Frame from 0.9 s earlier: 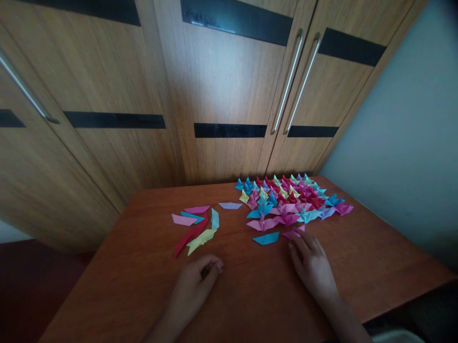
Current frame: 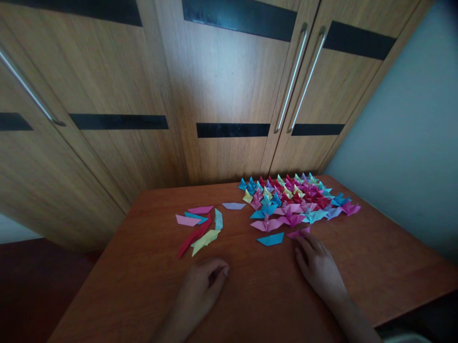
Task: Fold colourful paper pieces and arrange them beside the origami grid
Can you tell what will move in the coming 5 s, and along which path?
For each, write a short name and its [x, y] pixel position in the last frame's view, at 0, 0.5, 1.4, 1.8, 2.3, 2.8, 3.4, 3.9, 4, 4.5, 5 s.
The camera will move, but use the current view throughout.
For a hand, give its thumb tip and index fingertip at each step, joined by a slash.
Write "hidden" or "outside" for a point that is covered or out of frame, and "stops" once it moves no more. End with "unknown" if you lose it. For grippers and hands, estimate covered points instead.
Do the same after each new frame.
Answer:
red paper boat: [188, 243] [188, 243] [188, 243] [188, 243] [192, 239] [200, 236] [188, 233] [183, 228] [183, 227] [221, 239] [220, 243]
yellow paper boat: [203, 242] [203, 242] [203, 242] [203, 242] [203, 242] [211, 237] [206, 223] [204, 225] [202, 227] stops
left hand: [225, 270]/[231, 278] [225, 270]/[231, 278] [225, 270]/[231, 277] [225, 270]/[231, 277] [196, 250]/[195, 232] [203, 244]/[207, 230] [195, 230]/[196, 224] [176, 231]/[173, 224] [176, 230]/[172, 223] [215, 244]/[214, 236] [218, 247]/[221, 250]
right hand: [299, 249]/[295, 236] [295, 250]/[295, 237] [292, 249]/[294, 233] [291, 250]/[293, 235] [217, 262]/[213, 246] [227, 244]/[223, 226] [230, 243]/[224, 228] [231, 242]/[226, 224] [230, 241]/[226, 224] [224, 240]/[223, 239] [223, 243]/[221, 244]

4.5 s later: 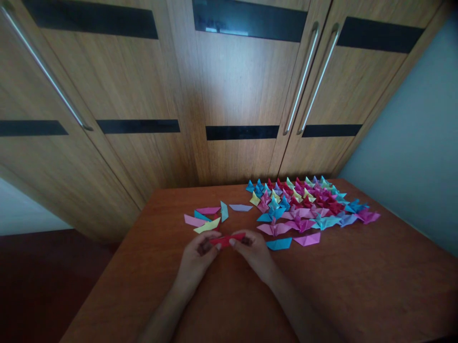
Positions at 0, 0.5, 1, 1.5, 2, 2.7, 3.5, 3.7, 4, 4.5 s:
red paper boat: [227, 240] [226, 244] [231, 243] [312, 248] [340, 239] [331, 233] stops
left hand: [222, 245]/[220, 236] [224, 248]/[227, 250] [225, 248]/[229, 251] [226, 257]/[231, 260] [227, 259]/[232, 263] [230, 261]/[234, 267] [229, 262]/[234, 266] [225, 254]/[229, 259] [204, 235]/[206, 227] [201, 231]/[201, 219]
right hand: [230, 241]/[229, 240] [228, 244]/[227, 244] [239, 237]/[234, 242] [324, 248]/[321, 245] [353, 239]/[357, 235] [332, 247]/[331, 236] [333, 251]/[331, 240] [304, 268]/[296, 260] [227, 266]/[222, 248] [227, 243]/[223, 229]

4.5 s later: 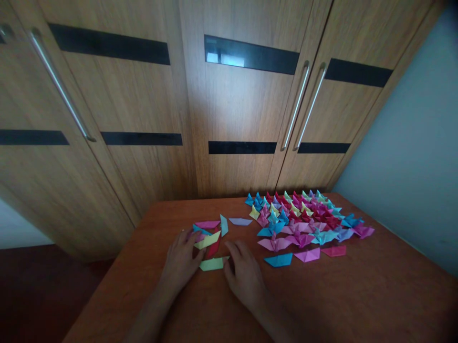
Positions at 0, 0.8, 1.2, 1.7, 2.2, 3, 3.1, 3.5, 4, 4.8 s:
yellow paper boat: [208, 241] [209, 248] [218, 253] [220, 254] [221, 254] [226, 251] stops
left hand: [201, 247]/[202, 234] [201, 253]/[208, 246] [207, 254]/[215, 252] [209, 259]/[219, 253] [217, 265]/[223, 256] [221, 259]/[222, 258] [223, 259]/[223, 264] [226, 261]/[224, 273] [222, 263]/[223, 271] [221, 262]/[220, 271]
right hand: [229, 260]/[225, 245] [224, 255]/[215, 241] [231, 259]/[225, 254] [230, 267]/[220, 254] [232, 260]/[223, 257] [228, 255]/[229, 261] [230, 253]/[230, 260] [226, 259]/[226, 260] [233, 249]/[228, 262] [232, 249]/[234, 257]

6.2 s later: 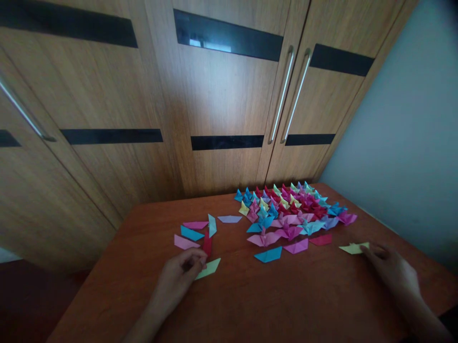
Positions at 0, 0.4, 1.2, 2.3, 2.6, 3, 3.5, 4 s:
yellow paper boat: [355, 248] [353, 245] [344, 235] stops
left hand: [205, 258]/[206, 263] [200, 255]/[203, 259] [199, 256]/[203, 259] [191, 258]/[200, 252] [199, 257]/[204, 256] [209, 271]/[214, 270] [212, 272]/[217, 273] [214, 271]/[216, 277]
right hand: [363, 246]/[370, 245] [350, 264]/[349, 252] [345, 250]/[343, 241] [219, 283]/[212, 273] [219, 273]/[214, 276] [222, 264]/[221, 267] [219, 267]/[217, 270] [217, 268]/[216, 272]

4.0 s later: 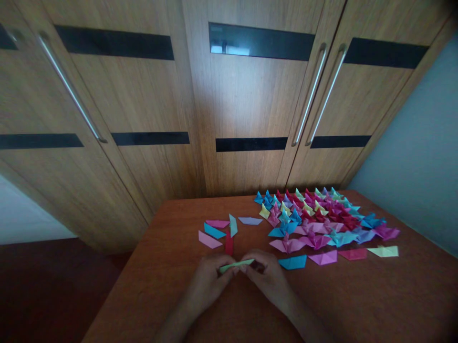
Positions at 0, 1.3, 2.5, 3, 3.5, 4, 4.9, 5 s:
pale green paper boat: [236, 265] [240, 261] [245, 258] [333, 271] [360, 267] [380, 264] [376, 259] [376, 259]
left hand: [238, 269]/[240, 276] [235, 265]/[240, 273] [235, 262]/[241, 266] [230, 258]/[234, 262] [234, 262]/[238, 266] stops
right hand: [241, 267]/[239, 270] [246, 257]/[240, 260] [250, 252]/[245, 257] [344, 272]/[337, 267] unknown

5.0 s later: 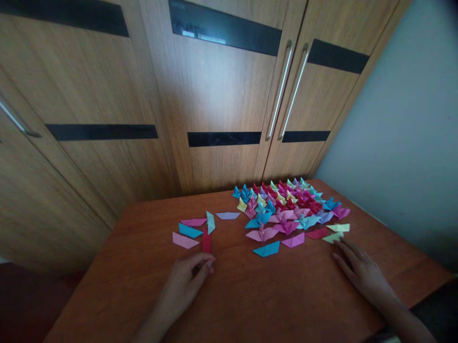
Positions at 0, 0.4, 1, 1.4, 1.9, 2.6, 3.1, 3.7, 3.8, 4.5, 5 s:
red paper boat: [207, 242] [207, 242] [207, 242] [207, 242] [207, 242] [207, 242] [207, 242] [207, 242] [207, 242] [206, 251] [209, 257]
light pink paper boat: [185, 241] [185, 241] [185, 241] [185, 241] [185, 241] [185, 241] [185, 241] [185, 241] [185, 244] [173, 240] [173, 240]
left hand: [210, 263]/[216, 264] [209, 263]/[216, 265] [209, 264]/[216, 265] [209, 264]/[216, 265] [209, 263]/[216, 266] [210, 263]/[217, 265] [209, 263]/[216, 265] [185, 250]/[191, 244] [179, 249]/[183, 240] [191, 257]/[200, 243] [197, 262]/[208, 256]
right hand: [337, 258]/[335, 243] [337, 258]/[335, 243] [337, 258]/[335, 243] [339, 255]/[339, 240] [336, 240]/[337, 228] [337, 256]/[336, 243] [336, 254]/[336, 241] [234, 268]/[233, 268] [211, 269]/[215, 254] [226, 261]/[218, 257] [223, 260]/[216, 259]

